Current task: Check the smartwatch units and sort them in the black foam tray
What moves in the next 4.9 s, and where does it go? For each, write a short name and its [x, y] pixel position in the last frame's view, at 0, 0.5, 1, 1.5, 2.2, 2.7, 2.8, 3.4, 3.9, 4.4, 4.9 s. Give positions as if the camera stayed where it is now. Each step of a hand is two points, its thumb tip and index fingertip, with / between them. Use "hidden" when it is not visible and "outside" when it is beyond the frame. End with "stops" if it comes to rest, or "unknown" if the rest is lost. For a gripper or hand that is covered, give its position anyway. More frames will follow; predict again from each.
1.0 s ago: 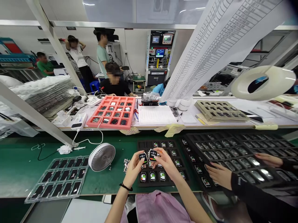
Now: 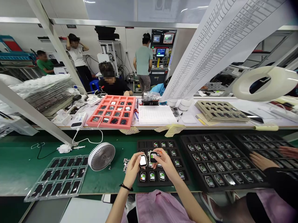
left hand: [141, 156]/[144, 154] [145, 160]/[143, 151] [143, 157]/[143, 152] [141, 155]/[144, 154] [139, 153]/[142, 151] [144, 158]/[142, 149] [143, 157]/[142, 151] [148, 159]/[145, 152] [146, 154]/[146, 156] [151, 161]/[147, 153] [152, 164]/[147, 151]

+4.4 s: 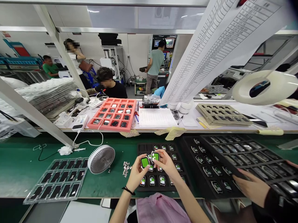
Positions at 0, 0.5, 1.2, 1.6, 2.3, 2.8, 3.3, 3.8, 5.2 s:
smartwatch unit: [145, 162] [145, 162] [151, 164] [150, 162] [154, 165] [154, 166] [150, 165] [149, 165] [153, 168]
smartwatch unit: [155, 157] [157, 158] [155, 161] [154, 161] [159, 163] [159, 164] [154, 164] [153, 165] [157, 167]
orange pry stick: hidden hidden [163, 153] [163, 156] hidden hidden [169, 158] [168, 168] [183, 163]
left hand: [150, 165]/[147, 156] [151, 168]/[146, 155] [148, 166]/[157, 156] [151, 165]/[155, 154] [157, 168]/[158, 156] [159, 170]/[158, 158] [155, 170]/[152, 158] [153, 170]/[151, 158] [156, 174]/[156, 160]
right hand: [154, 160]/[155, 152] [155, 158]/[157, 154] [152, 160]/[151, 154] [156, 160]/[153, 153] [159, 164]/[153, 152] [159, 164]/[153, 153] [171, 155]/[165, 157] [163, 161]/[164, 166] [175, 156]/[167, 167]

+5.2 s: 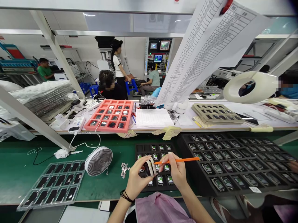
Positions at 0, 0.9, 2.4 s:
smartwatch unit: [149, 167] [149, 167] [149, 155]
smartwatch unit: [153, 166] [153, 165] [153, 154]
orange pry stick: [177, 160] [174, 160] [163, 157]
left hand: [152, 173]/[152, 159] [151, 172]/[153, 158] [151, 160]/[148, 151]
right hand: [169, 154]/[163, 165] [167, 154]/[160, 165] [154, 154]/[161, 159]

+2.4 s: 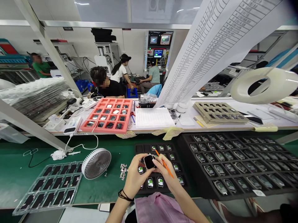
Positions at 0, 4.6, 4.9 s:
smartwatch unit: [149, 162] hidden [141, 148]
smartwatch unit: [154, 147] [158, 155] [156, 159]
smartwatch unit: [161, 148] [176, 158] [171, 160]
orange pry stick: [164, 164] [194, 167] [187, 169]
left hand: [151, 167]/[148, 156] [160, 161]/[156, 148] [159, 160]/[158, 150]
right hand: [154, 161]/[162, 166] [182, 168]/[181, 155] [177, 165]/[175, 155]

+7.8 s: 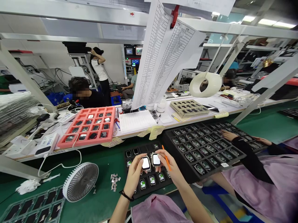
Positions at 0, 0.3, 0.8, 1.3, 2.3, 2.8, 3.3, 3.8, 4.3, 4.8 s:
smartwatch unit: [156, 159] [155, 155] [155, 157] [155, 157] [156, 156] [155, 157] [155, 156] [156, 155] [154, 156] [149, 160]
orange pry stick: [166, 158] [165, 157] [165, 156] [164, 157] [164, 156] [164, 156] [163, 155] [164, 155] [162, 155] [157, 159]
left hand: [144, 159]/[147, 156] [146, 161]/[144, 151] [145, 158]/[146, 153] [143, 158]/[146, 154] [147, 160]/[146, 154] [145, 157]/[146, 158] [147, 160]/[147, 152] [145, 157]/[145, 151] [149, 164]/[147, 153] [145, 169]/[150, 158]
right hand: [158, 155]/[156, 154] [155, 159]/[154, 150] [156, 153]/[155, 152] [154, 155]/[154, 152] [153, 158]/[155, 151] [154, 155]/[154, 152] [152, 159]/[154, 152] [155, 155]/[155, 151] [155, 153]/[152, 151] [148, 162]/[145, 155]

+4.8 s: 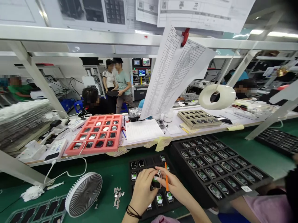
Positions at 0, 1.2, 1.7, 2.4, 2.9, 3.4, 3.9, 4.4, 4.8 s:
smartwatch unit: [155, 182] [156, 189] [150, 182] [148, 181] [149, 182] [149, 180] [152, 178] [154, 174] [147, 160]
smartwatch unit: [159, 177] [161, 186] [154, 180] [152, 179] [153, 180] [153, 178] [156, 176] [159, 172] [159, 162]
orange pry stick: [167, 177] [167, 182] [183, 187] [177, 185] [176, 187] [176, 186] [162, 178] [165, 168] [166, 157]
left hand: [153, 187]/[160, 174] [158, 190]/[161, 176] [153, 186]/[153, 171] [149, 186]/[150, 171] [150, 186]/[151, 170] [150, 185]/[151, 170] [151, 183]/[155, 170] [158, 180]/[155, 166] [150, 164]/[146, 156]
right hand: [158, 179]/[154, 169] [162, 183]/[155, 172] [182, 177]/[167, 186] [175, 174]/[162, 183] [173, 176]/[158, 185] [172, 176]/[159, 185] [150, 180]/[161, 180] [156, 172]/[166, 175] [161, 160]/[166, 166]

